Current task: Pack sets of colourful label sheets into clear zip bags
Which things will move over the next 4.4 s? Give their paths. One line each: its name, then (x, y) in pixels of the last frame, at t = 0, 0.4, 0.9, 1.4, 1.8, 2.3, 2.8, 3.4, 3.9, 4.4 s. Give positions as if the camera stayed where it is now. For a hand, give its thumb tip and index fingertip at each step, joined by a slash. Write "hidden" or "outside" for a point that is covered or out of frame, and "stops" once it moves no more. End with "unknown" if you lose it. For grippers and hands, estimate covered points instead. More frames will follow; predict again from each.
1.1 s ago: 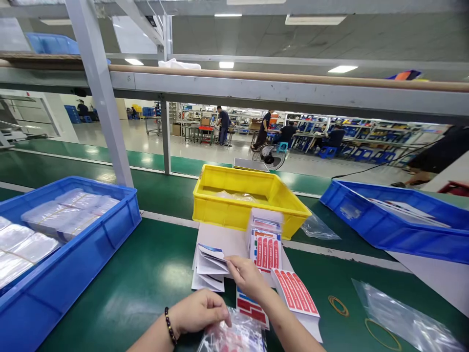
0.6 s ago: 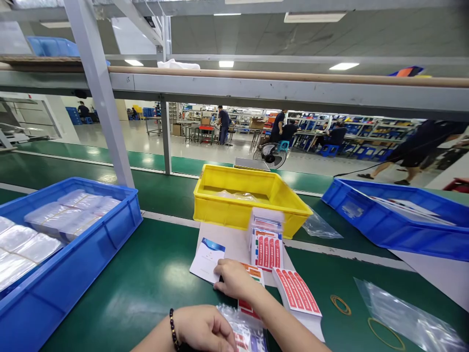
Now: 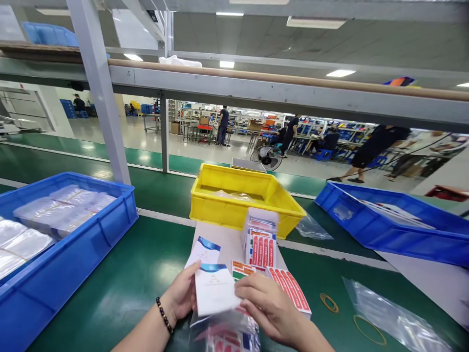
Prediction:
white and blue booklet: (215, 289) (218, 307) (228, 311) (220, 285) (219, 283) (219, 283) (246, 329) (215, 289) (220, 292) hidden
multicoloured label sheet: (243, 272) (246, 290) (245, 267) (230, 305) (231, 304) (231, 304) (225, 306) (230, 273) (231, 279) (234, 286)
red label sheet: (290, 288) (290, 288) (290, 288) (290, 288) (283, 276) (290, 285) (294, 281) (234, 309) (237, 317) (234, 323)
clear zip bag: (224, 332) (254, 337) (259, 335) (259, 330) (260, 327) (261, 331) (265, 343) (263, 343) (270, 349) (266, 347)
left hand: (204, 260)/(219, 274) (216, 284)/(227, 282) (226, 289)/(238, 301) (230, 291)/(234, 300) (231, 290)/(235, 300) (231, 290)/(232, 302) (226, 284)/(230, 289) (234, 299)/(239, 296) (238, 310)/(241, 310) (240, 317)/(242, 317)
right hand: (247, 298)/(236, 293) (251, 273)/(247, 264) (259, 252)/(256, 257) (256, 272)/(257, 285) (278, 279)/(286, 281) (291, 277)/(296, 292) (301, 268)/(294, 264) (244, 289)/(246, 266) (244, 287)/(239, 285) (244, 300)/(242, 298)

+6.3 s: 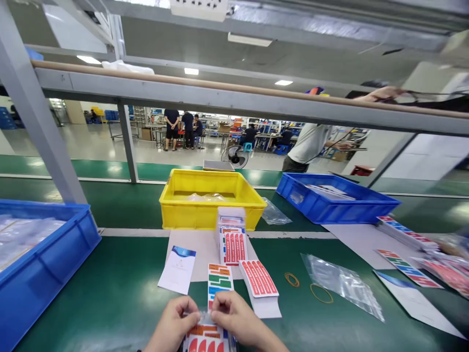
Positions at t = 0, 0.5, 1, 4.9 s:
multicoloured label sheet: (205, 330) (211, 323) (209, 329) hidden
red label sheet: (207, 346) (215, 334) hidden hidden
clear zip bag: (207, 333) (220, 327) (218, 331) (209, 316)
right hand: (215, 318)/(216, 320) (217, 309)/(219, 312) (214, 315)/(215, 317) (188, 315)/(191, 307)

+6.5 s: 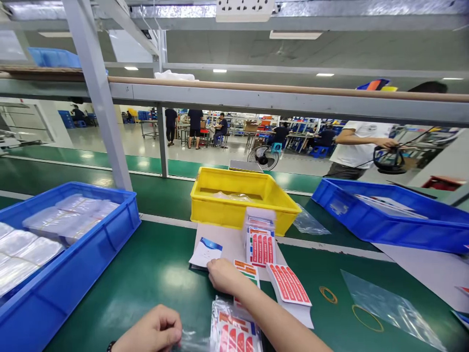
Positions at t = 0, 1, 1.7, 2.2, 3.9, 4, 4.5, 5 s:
white and blue booklet: (206, 253) (269, 338) (248, 324) (224, 327) hidden hidden (293, 262) (277, 274)
multicoloured label sheet: (247, 277) (247, 287) (253, 264) (244, 314) (236, 266) (238, 266) (282, 248) (262, 256)
red label sheet: (289, 284) (289, 284) (289, 284) (289, 284) (238, 292) (241, 299) (266, 264) (254, 280)
clear zip bag: (192, 340) hidden hidden (275, 334) hidden hidden (249, 325) (246, 328)
left hand: (187, 330)/(176, 349) (260, 346)/outside (246, 307)/(251, 324) (242, 288)/(250, 301) unknown
right hand: (213, 272)/(211, 271) (245, 268)/(246, 263) (263, 250)/(266, 253) (256, 272)/(257, 279) (236, 313)/(242, 314) (251, 298)/(248, 288) (282, 262)/(278, 257) (269, 270)/(264, 264)

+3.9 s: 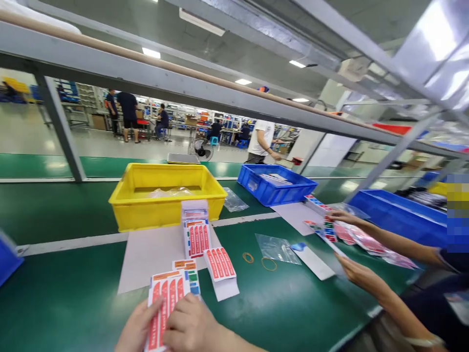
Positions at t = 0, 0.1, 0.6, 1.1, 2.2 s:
white and blue booklet: hidden hidden (216, 250) (204, 268) hidden
multicoloured label sheet: (166, 276) (166, 277) (208, 238) (191, 253) (170, 327)
red label sheet: (166, 309) (167, 317) (195, 261) (184, 284) outside
clear zip bag: hidden hidden (175, 345) (171, 351) outside
right hand: (162, 339)/(170, 333) (176, 311)/(175, 299) (207, 254)/(207, 248) (196, 267)/(195, 260) (177, 304)/(181, 310)

